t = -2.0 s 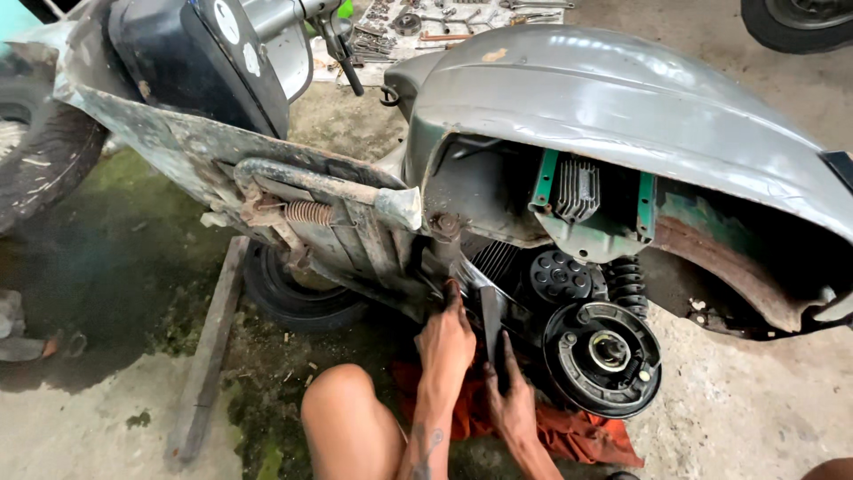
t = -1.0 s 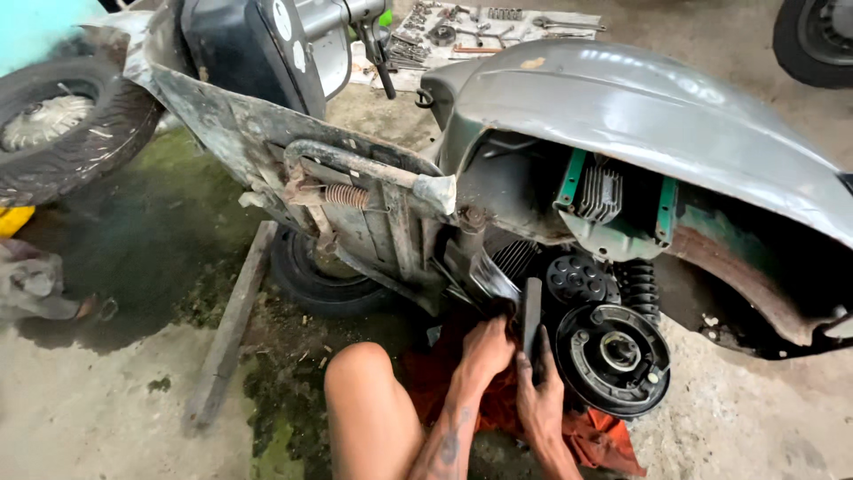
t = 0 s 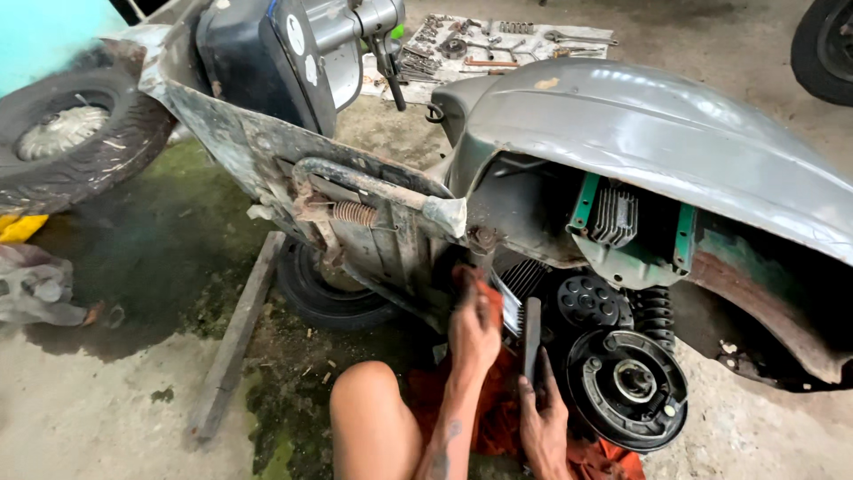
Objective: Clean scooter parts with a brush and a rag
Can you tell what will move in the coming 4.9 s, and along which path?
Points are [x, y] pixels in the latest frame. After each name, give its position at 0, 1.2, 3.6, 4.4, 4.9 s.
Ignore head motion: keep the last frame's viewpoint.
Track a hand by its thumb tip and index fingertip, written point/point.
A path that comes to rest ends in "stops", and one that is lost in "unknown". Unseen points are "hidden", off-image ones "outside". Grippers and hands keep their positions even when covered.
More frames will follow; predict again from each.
flat metal file: [532, 339] hidden hidden hidden [515, 336]
red rag: [490, 393] [482, 390] [476, 300] [482, 310] [478, 390]
left hand: [479, 299]/[473, 272] [546, 422]/[541, 423] [473, 300]/[476, 293] [481, 316]/[490, 312] [469, 318]/[470, 318]
right hand: [526, 379]/[544, 350] [497, 348]/[510, 342] unknown

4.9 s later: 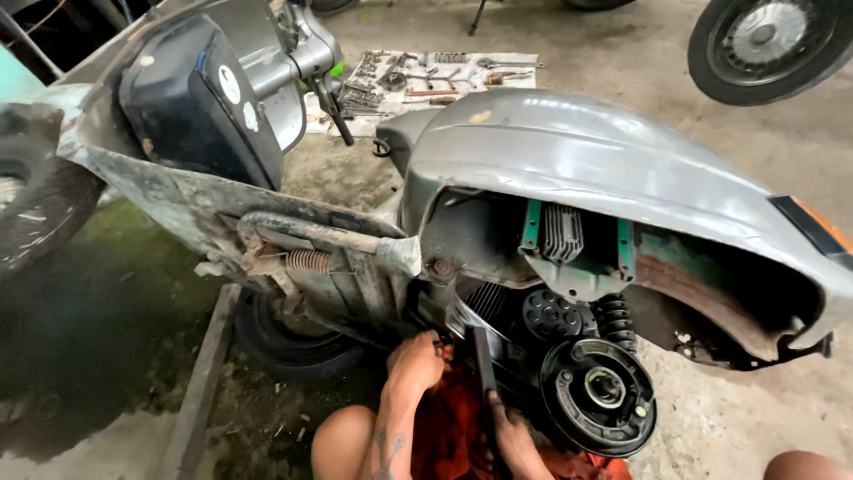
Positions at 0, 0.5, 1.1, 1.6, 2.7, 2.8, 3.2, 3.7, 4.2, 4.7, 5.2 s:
flat metal file: [485, 363] [486, 363] [483, 333] [490, 339] [494, 345] [495, 344] [494, 345] [495, 346] [483, 342] [494, 350] [497, 368]
red rag: [456, 427] [459, 429] [460, 427] [465, 432] [469, 421] [465, 413] [467, 415] [467, 416] [460, 419] [472, 440] [472, 441]
left hand: [438, 353]/[439, 352] [440, 354]/[445, 352] [431, 355]/[437, 354] [438, 358]/[441, 353] [445, 358]/[448, 359] [448, 361]/[452, 363] [450, 362]/[447, 362] [453, 375]/[448, 362] [451, 350]/[444, 355] [447, 358]/[444, 359] [431, 364]/[437, 354]
right hand: [493, 394]/[486, 432] [496, 394]/[502, 388] [490, 352]/[486, 385] [500, 362]/[490, 385] [507, 374]/[500, 373] [506, 373]/[501, 374] [504, 374]/[503, 371] [505, 374]/[500, 375] [490, 372]/[480, 389] [499, 373]/[495, 408] [501, 390]/[491, 402]

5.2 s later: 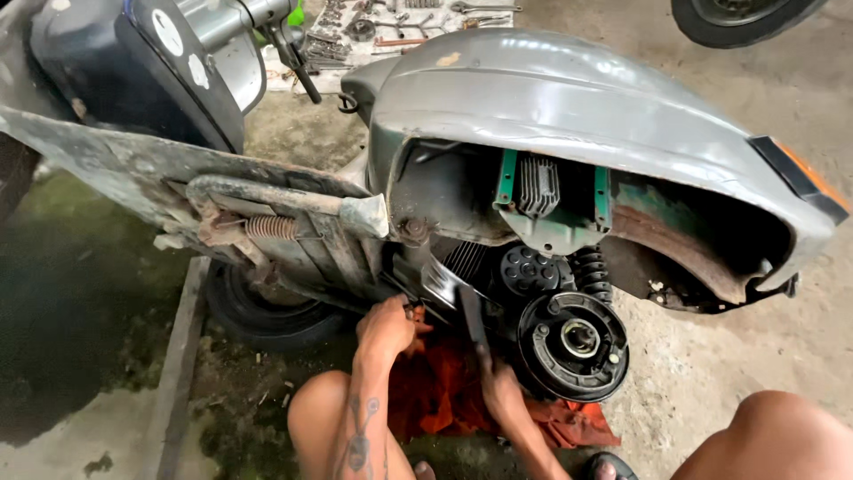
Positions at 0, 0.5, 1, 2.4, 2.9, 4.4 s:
flat metal file: [475, 323] [510, 366] [546, 412] [539, 395] [518, 392] [494, 353]
red rag: [450, 393] [460, 398] [480, 410] [449, 402] [475, 404] [468, 393]
left hand: [407, 323]/[413, 313] [417, 323]/[417, 317] [443, 328]/[437, 338] [464, 359]/[468, 370] [451, 357]/[458, 368] [423, 343]/[426, 342]
right hand: [478, 344]/[469, 356] [515, 389]/[514, 398] [557, 454]/[566, 446] [538, 420]/[549, 419] [523, 410]/[529, 416] [497, 386]/[496, 413]

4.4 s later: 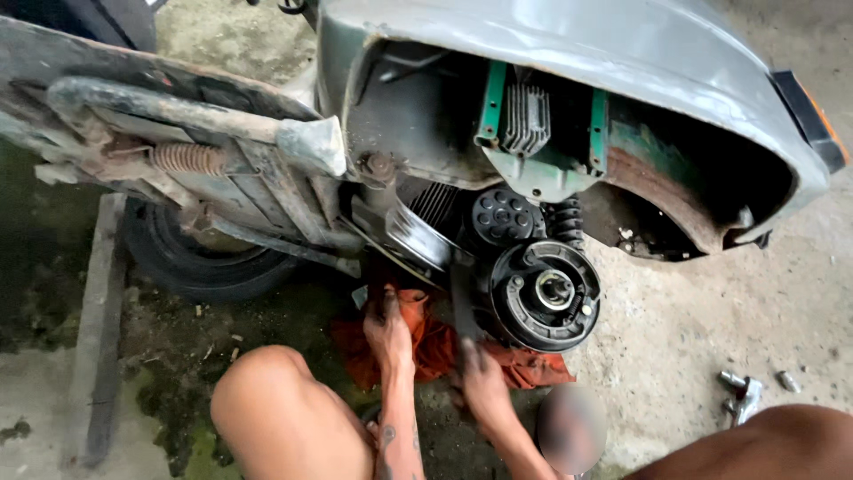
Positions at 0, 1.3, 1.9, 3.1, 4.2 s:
flat metal file: [462, 304] [511, 306] [516, 302] [479, 316] [421, 251]
red rag: [433, 344] [412, 337] [410, 345] [435, 345] [398, 342]
left hand: [385, 293]/[388, 291] [456, 279]/[453, 257] [460, 275]/[458, 259] [409, 276]/[422, 240] [354, 272]/[350, 273]
right hand: [465, 338]/[463, 366] [516, 371]/[521, 358] [523, 348]/[504, 365] [484, 361]/[473, 375] [418, 283]/[405, 301]

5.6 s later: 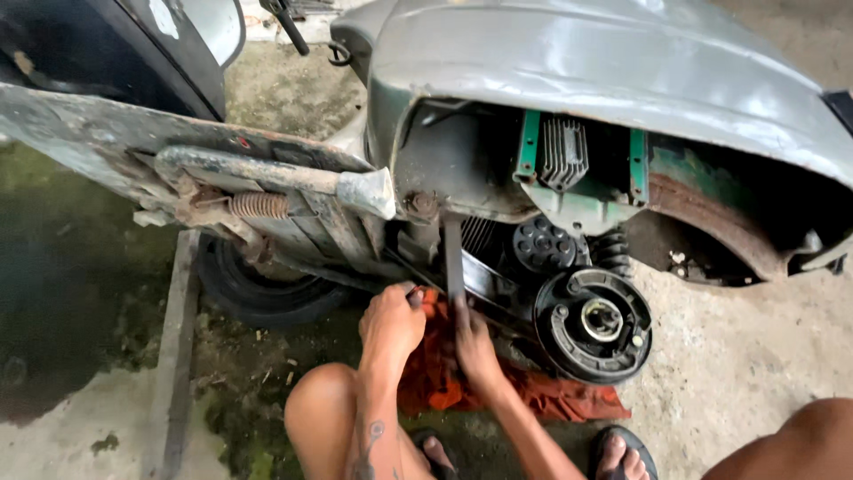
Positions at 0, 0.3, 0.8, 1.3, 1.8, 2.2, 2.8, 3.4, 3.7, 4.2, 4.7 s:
flat metal file: [453, 264] [453, 276] [479, 292] [495, 328] [487, 325] [496, 318] [494, 322] [508, 332] [505, 329] [505, 335] [461, 295]
red rag: [443, 373] [440, 372] [468, 377] [473, 373] [466, 369] [468, 368] [469, 373] [474, 379] [476, 383] [464, 381] [442, 366]
left hand: [414, 300]/[419, 303] [411, 296]/[415, 299] [430, 272]/[427, 267] [447, 266]/[442, 260] [447, 275]/[442, 260] [445, 270]/[436, 262] [439, 275]/[430, 257] [434, 272]/[430, 267] [442, 276]/[436, 262] [438, 307]/[435, 310] [400, 288]/[399, 287]
right hand: [461, 301]/[455, 333] [463, 313]/[463, 341] [489, 325]/[484, 349] [504, 364]/[497, 391] [497, 364]/[490, 388] [505, 358]/[498, 381] [505, 363]/[498, 387] [517, 373]/[511, 400] [514, 370]/[508, 399] [512, 372]/[503, 407] [469, 328]/[465, 357]

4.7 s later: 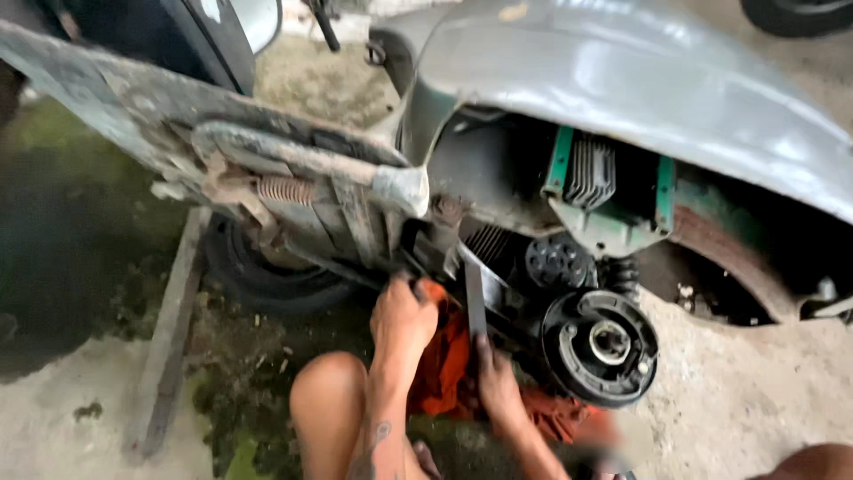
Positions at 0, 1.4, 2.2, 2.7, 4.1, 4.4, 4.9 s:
flat metal file: [476, 301] [522, 339] [525, 347] [465, 295] [457, 278] [437, 282] [467, 282]
red rag: [450, 371] [481, 387] [482, 393] [443, 376] [412, 397] [422, 395] [444, 387]
left hand: [418, 288]/[415, 287] [454, 287]/[454, 269] [467, 303]/[474, 298] [399, 303]/[405, 304] [367, 286]/[375, 277] [384, 281]/[390, 279] [396, 268]/[397, 265]
right hand: [480, 336]/[472, 365] [529, 378]/[517, 404] [533, 389]/[520, 419] [478, 346]/[473, 368] [477, 307]/[497, 311] [477, 305]/[485, 315] [495, 321]/[505, 324]

